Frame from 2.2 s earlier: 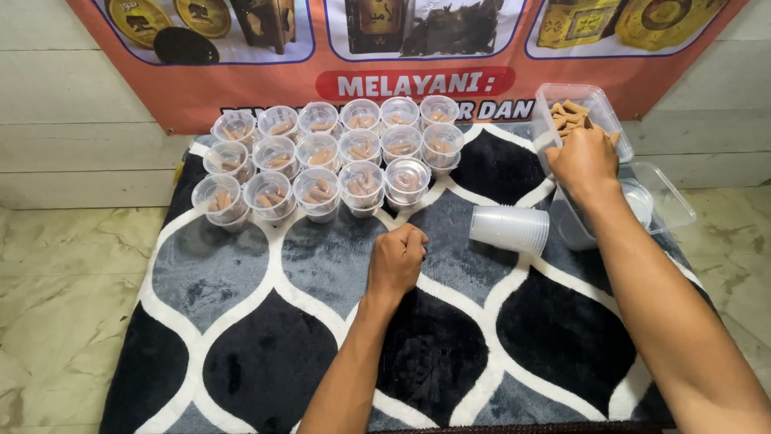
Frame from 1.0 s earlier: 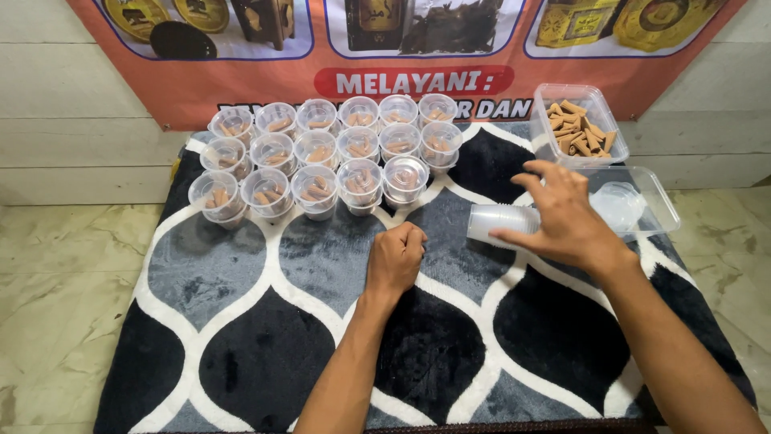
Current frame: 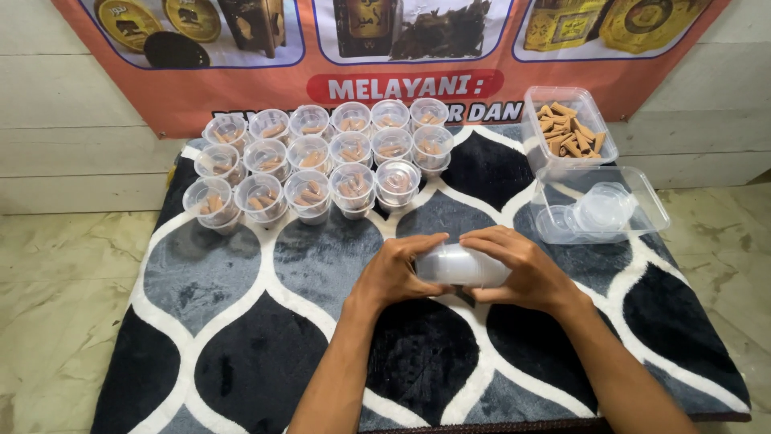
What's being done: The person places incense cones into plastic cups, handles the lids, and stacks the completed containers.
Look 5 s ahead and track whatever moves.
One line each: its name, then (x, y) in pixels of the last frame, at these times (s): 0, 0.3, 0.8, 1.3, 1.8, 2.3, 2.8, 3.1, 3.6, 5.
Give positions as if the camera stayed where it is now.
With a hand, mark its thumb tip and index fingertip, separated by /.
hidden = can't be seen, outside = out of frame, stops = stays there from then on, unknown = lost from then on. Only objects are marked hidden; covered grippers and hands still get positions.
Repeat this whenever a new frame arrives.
stack of clear plastic cups: (464, 265) (489, 272) stops
clear plastic cup: (434, 264) (416, 251) (432, 255) (430, 257) (426, 247) stops
brown incense cone: hidden hidden hidden hidden (507, 151) (466, 210) (428, 265) (427, 263) hidden hidden
left hand: (450, 291)/(447, 236) (445, 275)/(426, 226) (451, 282)/(434, 233) (453, 283)/(433, 241) (448, 269)/(421, 229) (443, 265)/(426, 234) stops
right hand: (468, 287)/(460, 244) (492, 297)/(477, 251) (578, 138)/(574, 151) (562, 150)/(563, 140) (500, 162)/(512, 141) (423, 259)/(415, 244) (554, 145)/(553, 142) (561, 117)/(565, 115) (415, 265)/(411, 255) (421, 249)/(416, 240)

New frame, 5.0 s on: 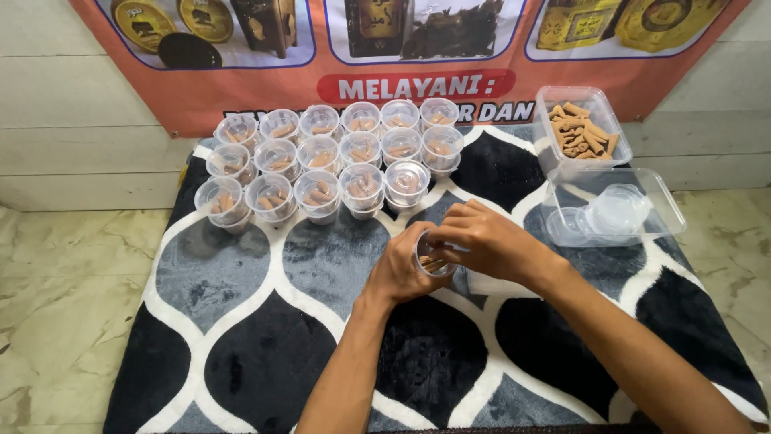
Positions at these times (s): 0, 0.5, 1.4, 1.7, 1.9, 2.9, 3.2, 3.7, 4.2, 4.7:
brown incense cone: hidden hidden hidden (575, 114) (481, 214) (443, 251) (442, 248) hidden hidden hidden
right hand: (434, 251)/(429, 242) (567, 122)/(565, 108) (587, 139)/(589, 118) (573, 129)/(584, 113) (496, 215)/(495, 191) (564, 135)/(561, 134) (538, 127)/(540, 121) (459, 237)/(445, 228) (573, 193)/(566, 212) (572, 212)/(571, 201)

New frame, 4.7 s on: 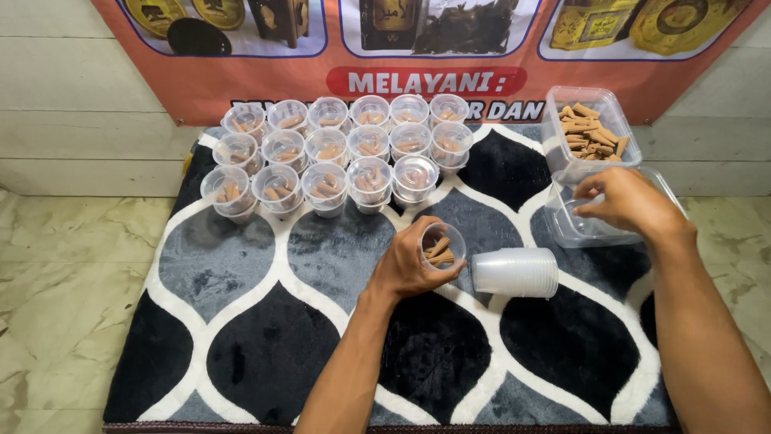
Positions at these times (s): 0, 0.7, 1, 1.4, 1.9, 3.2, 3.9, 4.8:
clear plastic cup: (441, 246) (432, 229) (428, 227) (436, 225) (436, 225) (443, 232) (452, 236) (450, 250)
round clear plastic lid: hidden (458, 200) (445, 213) (440, 221) (440, 221) (444, 229) (452, 231) (450, 243)
left hand: (463, 266)/(449, 230) (438, 255)/(428, 206) (408, 240)/(427, 202) (419, 243)/(427, 198) (423, 239)/(422, 202) (419, 233)/(443, 205) (457, 233)/(445, 211) (457, 233)/(446, 231)
right hand: (575, 213)/(574, 203) (478, 212)/(471, 221) (463, 230)/(454, 235) (449, 242)/(432, 238) (448, 245)/(428, 235) (447, 241)/(461, 202) (455, 239)/(441, 207) (451, 252)/(440, 230)

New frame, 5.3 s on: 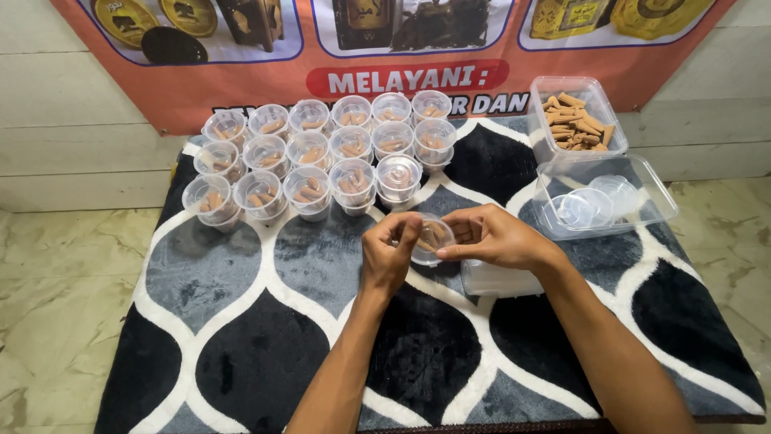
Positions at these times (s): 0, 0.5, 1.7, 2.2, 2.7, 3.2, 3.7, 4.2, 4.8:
clear plastic cup: (430, 241) (430, 240) (442, 190) stops
clear plastic cup: hidden hidden hidden hidden hidden (469, 272) (445, 261) (428, 245) (426, 245)
round clear plastic lid: (431, 236) (430, 234) (442, 185) stops
left hand: (425, 215)/(428, 220) (426, 215)/(427, 221) (441, 234)/(432, 250) (442, 238)/(430, 257) (470, 299)/(464, 251) (471, 299)/(467, 252) (454, 290)/(444, 244) (441, 264)/(433, 206) (443, 262)/(432, 215)
right hand: (439, 258)/(427, 233) (434, 245)/(422, 215) (434, 211)/(461, 170) (544, 167)/(550, 160) (495, 301)/(479, 242) (491, 304)/(480, 251) (494, 301)/(483, 249) (502, 313)/(481, 261) (585, 129)/(578, 115)

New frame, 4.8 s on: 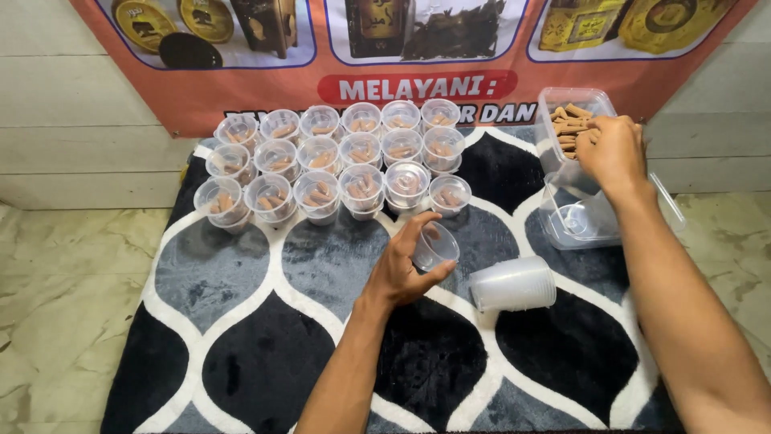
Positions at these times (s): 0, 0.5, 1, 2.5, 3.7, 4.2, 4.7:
brown incense cone: hidden hidden (462, 202) (428, 255) (427, 267) (428, 268) hidden
brown incense cone: hidden hidden hidden (498, 179) (426, 262) (427, 263) hidden
left hand: (450, 265)/(440, 218) (456, 272)/(435, 208) (455, 265)/(430, 220) (456, 265)/(442, 234) (452, 268)/(441, 237) stops
right hand: (592, 137)/(585, 123) (596, 141)/(588, 145) (470, 206)/(474, 206) (506, 185)/(505, 178) (560, 142)/(558, 132) (563, 128)/(563, 125) (437, 252)/(430, 245)

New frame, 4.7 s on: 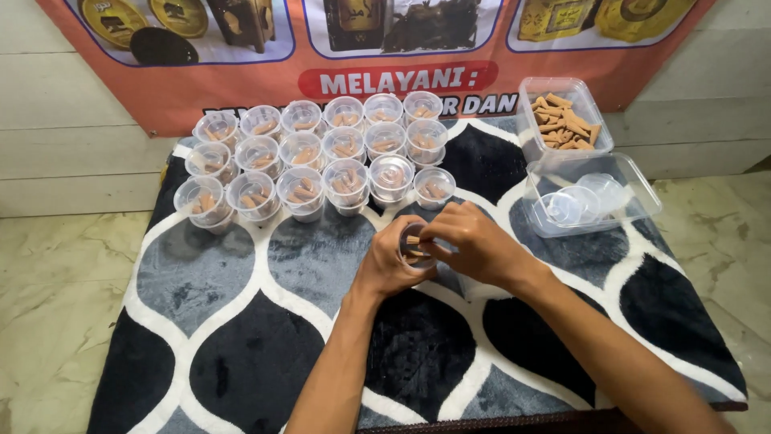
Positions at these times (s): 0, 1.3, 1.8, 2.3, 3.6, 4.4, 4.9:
right hand: (427, 244)/(419, 237) (541, 131)/(530, 118) (541, 127)/(545, 111) (434, 248)/(419, 196) (545, 132)/(546, 128) (432, 238)/(431, 231) (437, 241)/(432, 234)

